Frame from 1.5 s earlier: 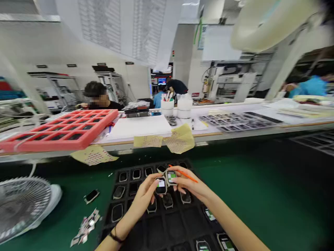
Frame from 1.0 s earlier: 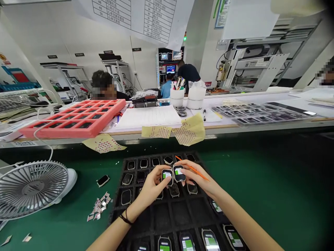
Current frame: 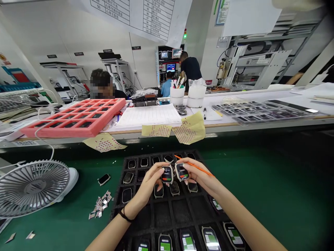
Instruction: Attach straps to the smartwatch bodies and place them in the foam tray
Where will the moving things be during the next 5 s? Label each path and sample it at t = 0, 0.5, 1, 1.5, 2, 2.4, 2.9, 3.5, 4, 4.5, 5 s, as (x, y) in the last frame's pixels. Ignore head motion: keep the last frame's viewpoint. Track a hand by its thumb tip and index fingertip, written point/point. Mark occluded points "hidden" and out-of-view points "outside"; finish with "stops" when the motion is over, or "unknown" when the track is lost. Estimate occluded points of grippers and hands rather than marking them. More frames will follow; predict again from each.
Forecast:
right hand: (183, 164)/(177, 165) (182, 166)/(177, 164) (182, 167)/(176, 163) (180, 176)/(174, 165) (181, 168)/(177, 165) (181, 165)/(176, 164) (180, 174)/(175, 165) (183, 163)/(178, 163) (181, 166)/(177, 163) (179, 175)/(176, 166) (179, 167)/(179, 167)

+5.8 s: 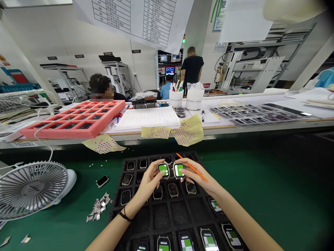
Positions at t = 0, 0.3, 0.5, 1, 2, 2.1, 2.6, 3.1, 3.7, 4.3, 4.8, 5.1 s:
silver smartwatch body: (163, 170) (162, 172) (161, 176) (164, 171) (169, 179) (169, 183) (170, 187) (171, 188) (168, 184) stops
silver smartwatch body: (179, 170) (182, 172) (183, 174) (178, 171) (176, 178) (174, 182) (176, 186) (177, 187) (173, 183) stops
orange stick tool: (192, 167) (192, 167) (193, 168) (191, 168) (186, 174) (185, 179) (186, 181) (189, 184) (210, 187) (211, 190) (208, 192) (206, 192)
left hand: (165, 170)/(164, 160) (167, 173)/(165, 164) (165, 169)/(164, 169) (169, 176)/(165, 164) (172, 185)/(171, 171) (171, 186)/(173, 173) (177, 194)/(176, 175) (178, 195)/(178, 178) (175, 191)/(172, 174) stops
right hand: (180, 170)/(175, 164) (179, 167)/(177, 167) (177, 169)/(178, 170) (179, 171)/(175, 164) (176, 174)/(169, 167) (173, 180)/(168, 169) (174, 186)/(167, 177) (173, 192)/(168, 178) (206, 175)/(189, 187) (204, 175)/(189, 191) (202, 178)/(187, 195) (201, 179)/(186, 194)

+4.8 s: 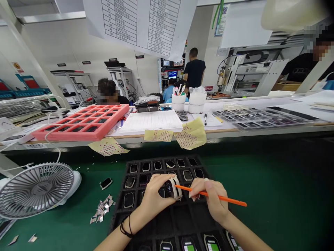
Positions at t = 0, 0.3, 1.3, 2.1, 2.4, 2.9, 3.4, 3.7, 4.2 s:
silver smartwatch body: (172, 188) (171, 187) (175, 182) (160, 181) (126, 211) (124, 229) (129, 197) stops
silver smartwatch body: (177, 187) (177, 186) (182, 180) (191, 175) (210, 189) (207, 193) stops
orange stick tool: (211, 195) (209, 196) (193, 175) (206, 173) (220, 186) (217, 193) (226, 201) (227, 204) (226, 208)
left hand: (175, 195)/(175, 177) (175, 194)/(175, 176) (177, 192)/(174, 174) (161, 188)/(156, 174) (127, 217)/(126, 204) (123, 234)/(129, 214) outside/(145, 249) outside/(148, 244) outside/(149, 243)
right hand: (205, 182)/(190, 198) (204, 183)/(189, 198) (179, 181)/(190, 179) (191, 170)/(202, 175) (208, 183)/(219, 187) (208, 190)/(215, 196) (219, 198)/(216, 200) (221, 201)/(220, 207) (216, 201)/(214, 209)

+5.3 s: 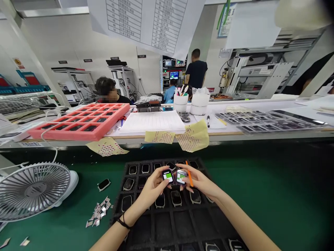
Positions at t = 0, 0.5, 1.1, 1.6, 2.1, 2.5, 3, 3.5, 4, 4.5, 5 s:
left hand: (171, 179)/(169, 168) (169, 179)/(170, 171) (168, 177)/(169, 169) (167, 175)/(169, 169) (168, 176)/(169, 169) (167, 174)/(170, 173) (167, 175)/(168, 170) (170, 180)/(168, 167) (167, 175)/(168, 172) stops
right hand: (182, 179)/(176, 166) (184, 175)/(175, 168) (184, 179)/(177, 168) (184, 194)/(181, 173) (184, 186)/(181, 166) (187, 173)/(182, 167) (186, 176)/(181, 164) (187, 174)/(183, 164) (187, 172)/(182, 166) stops

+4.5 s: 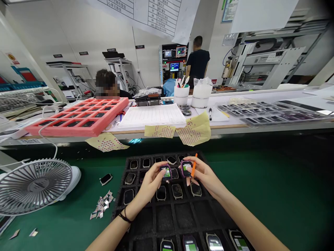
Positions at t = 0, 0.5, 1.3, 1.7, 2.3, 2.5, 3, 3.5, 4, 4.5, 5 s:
purple smartwatch body: (187, 169) (187, 168) (187, 169) (189, 172) (186, 169) (188, 170) (188, 170) (187, 168) (195, 171) (188, 168) (190, 167)
left hand: (166, 169)/(168, 164) (167, 171)/(167, 163) (169, 175)/(168, 164) (164, 168)/(169, 167) (168, 171)/(168, 165) (164, 168)/(168, 166) (165, 169)/(168, 164) stops
right hand: (187, 165)/(183, 160) (189, 164)/(184, 159) (190, 164)/(182, 160) (189, 164)/(185, 164) (187, 169)/(182, 160) (188, 166)/(184, 162) (187, 170)/(183, 161) (189, 169)/(183, 159) (190, 164)/(190, 163) (188, 170)/(183, 158) (187, 172)/(185, 159)

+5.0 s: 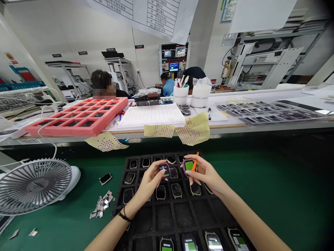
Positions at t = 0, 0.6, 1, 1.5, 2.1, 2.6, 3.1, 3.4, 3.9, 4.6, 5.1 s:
purple smartwatch body: (164, 171) (165, 171) (164, 172) (164, 168) (162, 172) (160, 169) (161, 168) (161, 167) (167, 176) (172, 185) (174, 199)
purple smartwatch body: (189, 167) (189, 167) (189, 168) (189, 168) (189, 168) (189, 168) (189, 168) (190, 167) (181, 175) (181, 183) (182, 200)
orange stick tool: (195, 163) (194, 164) (195, 163) (194, 163) (194, 163) (194, 163) (195, 163) (195, 162) (191, 168) (185, 177) (189, 199)
left hand: (166, 169)/(166, 162) (164, 167)/(166, 162) (164, 167)/(167, 163) (168, 172)/(165, 158) (165, 168)/(165, 163) (165, 169)/(163, 162) (162, 167)/(162, 158) (163, 168)/(162, 157) (172, 183)/(170, 166) (176, 192)/(174, 172) (175, 203)/(180, 186)
right hand: (186, 171)/(184, 158) (185, 172)/(183, 159) (189, 166)/(184, 158) (189, 166)/(184, 158) (189, 165)/(184, 159) (189, 165)/(184, 158) (190, 165)/(184, 158) (190, 164)/(184, 158) (184, 167)/(176, 165) (176, 183)/(174, 171) (180, 202)/(174, 185)

